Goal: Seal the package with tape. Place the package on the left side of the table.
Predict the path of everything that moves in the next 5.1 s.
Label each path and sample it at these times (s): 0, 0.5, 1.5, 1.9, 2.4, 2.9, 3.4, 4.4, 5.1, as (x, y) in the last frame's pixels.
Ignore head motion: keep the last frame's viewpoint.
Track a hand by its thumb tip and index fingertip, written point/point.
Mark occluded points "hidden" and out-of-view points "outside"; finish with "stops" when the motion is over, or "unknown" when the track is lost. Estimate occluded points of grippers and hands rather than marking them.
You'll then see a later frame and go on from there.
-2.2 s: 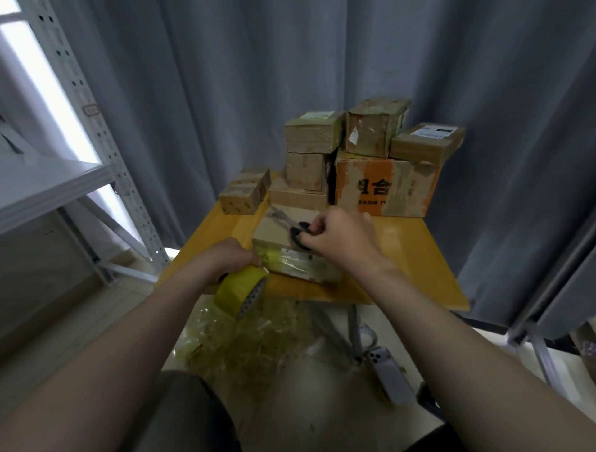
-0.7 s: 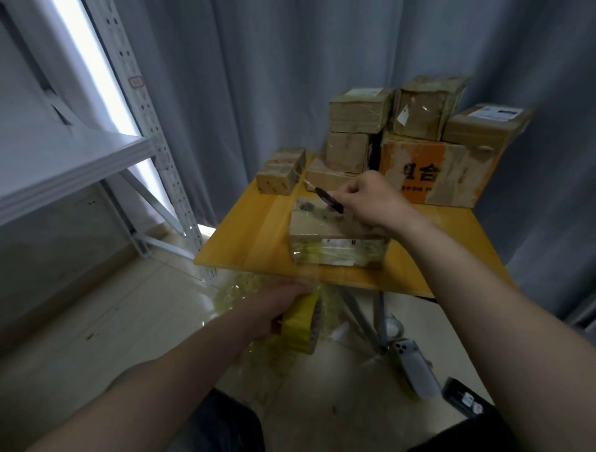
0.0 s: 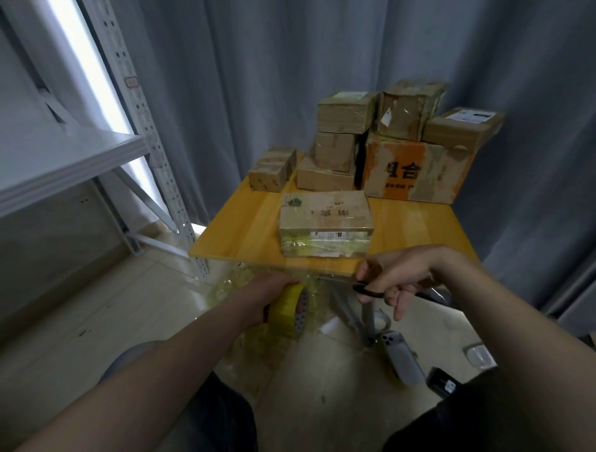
yellow tape roll: (289, 310) (291, 312) (293, 315) (286, 314) (317, 309) (241, 200) (260, 232) (268, 220) (209, 202)
black-handled scissors: (357, 287) (329, 274) (328, 272) (341, 278) (416, 226) (388, 247) (376, 232) stops
taped cardboard box with red printed characters: (326, 223) (326, 223) (326, 223) (326, 223) (326, 223) (326, 223) (316, 215) (311, 207) (246, 205)
left hand: (302, 279)/(296, 283) (306, 281)/(299, 285) (307, 283)/(303, 286) (307, 291)/(305, 293) (342, 274)/(345, 282) (240, 163)/(249, 170) (284, 203)/(251, 195) (288, 201)/(265, 195) (238, 198)/(215, 184)
right hand: (366, 309)/(357, 289) (328, 287)/(331, 281) (326, 287)/(336, 269) (342, 299)/(343, 274) (393, 232)/(416, 228) (383, 257)/(383, 250) (347, 208)/(349, 192) (298, 233)/(296, 209) (260, 167)/(259, 175)

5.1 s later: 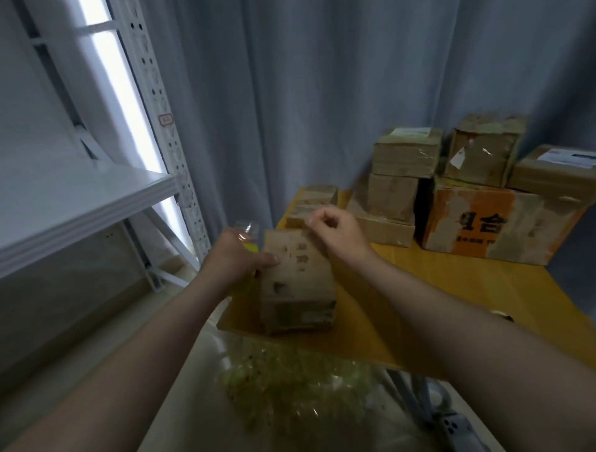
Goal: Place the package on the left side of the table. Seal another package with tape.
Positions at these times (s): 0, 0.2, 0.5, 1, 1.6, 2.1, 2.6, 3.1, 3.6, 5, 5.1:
yellow tape roll: (246, 264) (231, 277) (232, 277) (233, 284) (210, 294) (297, 300) (280, 235) (302, 205) (325, 243) (290, 295) (300, 280)
taped cardboard box with red printed characters: (297, 279) (297, 278) (295, 278) (292, 276) (293, 304) (291, 252) (309, 257) (322, 223) hidden (329, 210) (329, 210)
long cardboard box with white 220 label: (313, 201) (313, 201) (316, 204) (316, 184) (306, 222) (350, 223) (313, 200) (321, 169) (390, 199) (405, 303) (403, 328)
left hand: (282, 260)/(253, 242) (279, 265)/(264, 255) (278, 262)/(265, 261) (271, 249)/(250, 244) (244, 251)/(239, 267) (293, 256)/(294, 279) (277, 204)/(278, 218) (293, 177)/(300, 186) (322, 177)/(330, 207) (283, 259)/(274, 255) (297, 246)/(296, 240)
right hand: (308, 221)/(307, 231) (291, 204)/(298, 206) (281, 215)/(306, 203) (330, 182)/(333, 187) (322, 226)/(327, 230) (381, 227)/(360, 229) (326, 200)/(329, 204) (331, 171)/(337, 175) (457, 203)/(398, 213) (416, 327)/(416, 277) (418, 346)/(410, 289)

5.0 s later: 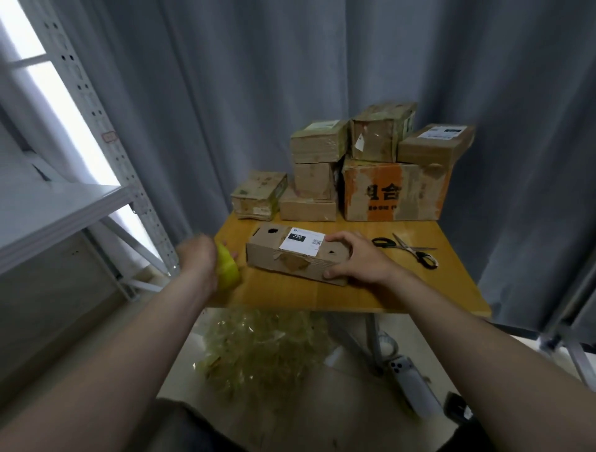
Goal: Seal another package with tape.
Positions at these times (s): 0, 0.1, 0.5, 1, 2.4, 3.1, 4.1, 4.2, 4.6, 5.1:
yellow tape roll: (225, 267) (224, 250) (303, 300) (320, 307) (329, 346) (327, 346) (339, 351) (336, 341) (333, 351) (336, 350)
long cardboard box with white 220 label: (297, 253) (292, 269) (267, 291) (267, 291) (267, 291) (288, 278) (294, 282) (294, 282) (308, 279) (308, 282)
left hand: (213, 237)/(210, 238) (216, 224)/(218, 220) (311, 260)/(313, 261) (335, 283)/(325, 267) (329, 300)/(339, 315) (330, 300)/(339, 319) (346, 328)/(334, 318) (330, 328)/(319, 304) (311, 314)/(317, 251) (317, 311)/(319, 264)
right hand: (323, 276)/(325, 239) (323, 288)/(319, 248) (314, 256)/(311, 254) (326, 241)/(324, 245) (326, 251)/(323, 240) (312, 249)/(324, 265) (328, 315)/(324, 327) (331, 316)/(327, 325) (331, 329)/(320, 339) (334, 326)/(324, 336)

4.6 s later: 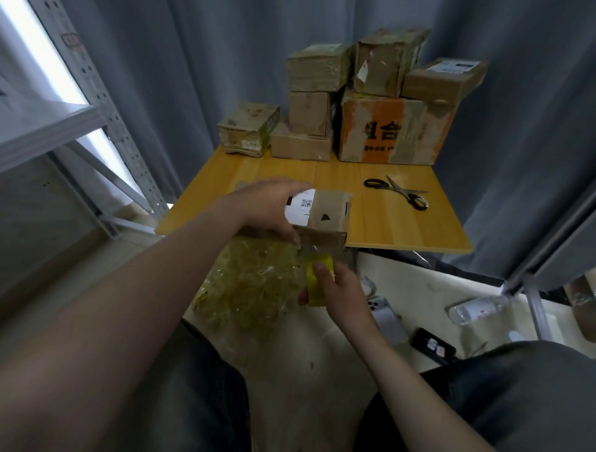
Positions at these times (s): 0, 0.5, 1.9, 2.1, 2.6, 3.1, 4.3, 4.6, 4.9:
yellow tape roll: (319, 280) (322, 280) (332, 239) (331, 240) (328, 182) (321, 168) (328, 255) (326, 255) (325, 258)
long cardboard box with white 220 label: (298, 212) (298, 216) (287, 219) (285, 216) (283, 208) (283, 213) (294, 214) (289, 210) (290, 210)
left hand: (300, 244)/(309, 184) (306, 243)/(310, 199) (316, 209)/(343, 190) (313, 207)/(347, 191) (310, 179)/(314, 172) (317, 215)/(309, 191) (310, 227)/(327, 175) (314, 225)/(336, 196) (312, 225)/(342, 208)
right hand: (319, 260)/(307, 269) (322, 257)/(312, 267) (334, 221)/(324, 228) (333, 223)/(323, 234) (330, 168)/(322, 179) (322, 158)/(313, 178) (325, 224)/(316, 255) (322, 224)/(317, 256) (324, 232)/(316, 258)

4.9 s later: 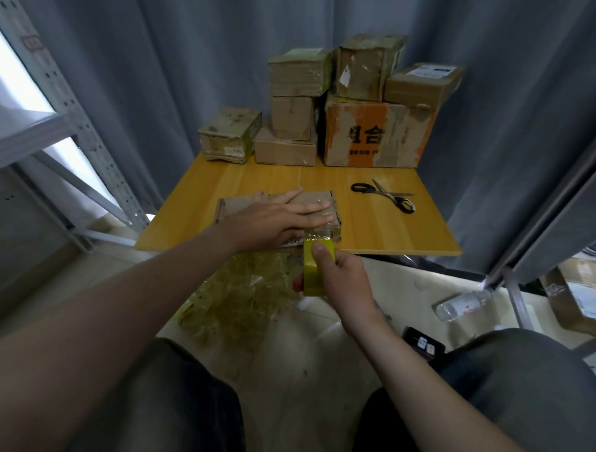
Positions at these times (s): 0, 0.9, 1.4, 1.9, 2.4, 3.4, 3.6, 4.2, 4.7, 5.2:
yellow tape roll: (318, 267) (312, 166) (322, 226) (320, 246) (318, 249) (319, 219) (327, 271) (320, 284) (321, 283) (325, 275)
left hand: (303, 233)/(332, 215) (302, 215)/(297, 190) (296, 210)/(290, 166) (296, 206)/(317, 180) (296, 202)/(320, 183) (302, 242)/(306, 196) (301, 245)/(301, 191) (299, 236)/(327, 216) (300, 228)/(327, 210) (290, 208)/(283, 206)
right hand: (316, 240)/(308, 268) (320, 136)/(310, 162) (325, 199)/(317, 220) (317, 223)/(309, 232) (316, 227)/(305, 236) (323, 196)/(310, 223) (333, 249)/(310, 266) (325, 267)/(306, 284) (321, 249)/(304, 280) (320, 248)/(312, 266)

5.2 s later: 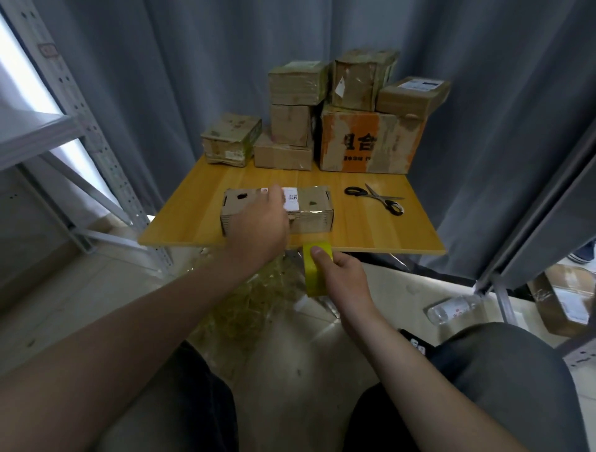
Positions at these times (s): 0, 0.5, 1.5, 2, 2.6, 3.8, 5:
yellow tape roll: (317, 269) (317, 271) (310, 272) (304, 278) (300, 280) (274, 288) (291, 288)
black-handled scissors: (375, 197) (375, 194) (364, 206) (371, 218) (363, 259) (344, 268) (374, 211)
left hand: (285, 207)/(279, 205) (320, 244)/(319, 249) (319, 241)/(314, 247) (312, 246)/(315, 253) (314, 250)/(318, 258) (300, 260)/(293, 265) (311, 253)/(312, 258)
right hand: (313, 243)/(305, 261) (378, 194)/(381, 198) (358, 219)/(363, 225) (366, 225)/(391, 224) (368, 268)/(383, 274) (353, 279)/(350, 283) (298, 222)/(300, 205)

